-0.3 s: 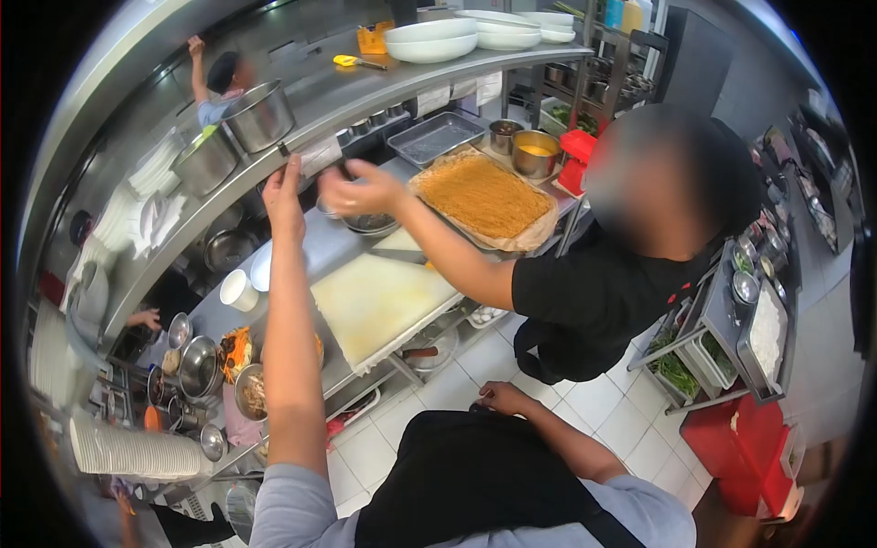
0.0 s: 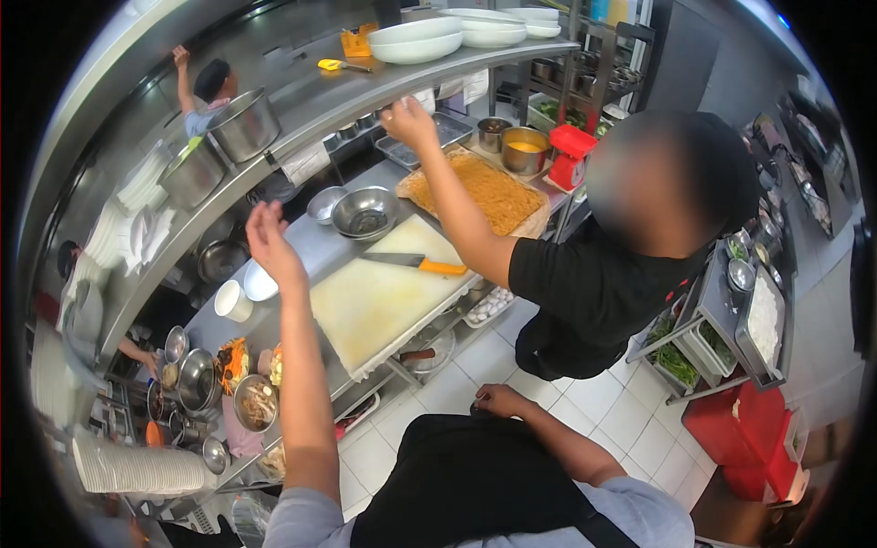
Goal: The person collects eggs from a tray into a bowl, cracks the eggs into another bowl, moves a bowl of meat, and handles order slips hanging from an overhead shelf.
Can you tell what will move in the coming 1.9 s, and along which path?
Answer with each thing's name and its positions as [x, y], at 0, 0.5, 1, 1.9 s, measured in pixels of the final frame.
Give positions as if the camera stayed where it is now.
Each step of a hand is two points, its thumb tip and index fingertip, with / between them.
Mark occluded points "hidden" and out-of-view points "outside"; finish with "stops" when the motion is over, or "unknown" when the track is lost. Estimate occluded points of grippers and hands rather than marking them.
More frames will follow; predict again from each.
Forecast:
left hand: [268, 206]/[268, 197] [365, 142]/[356, 137] [392, 101]/[393, 104] [390, 102]/[396, 105]
right hand: [476, 402]/[479, 392] [494, 399]/[497, 391] [519, 372]/[519, 365] [534, 371]/[536, 362]

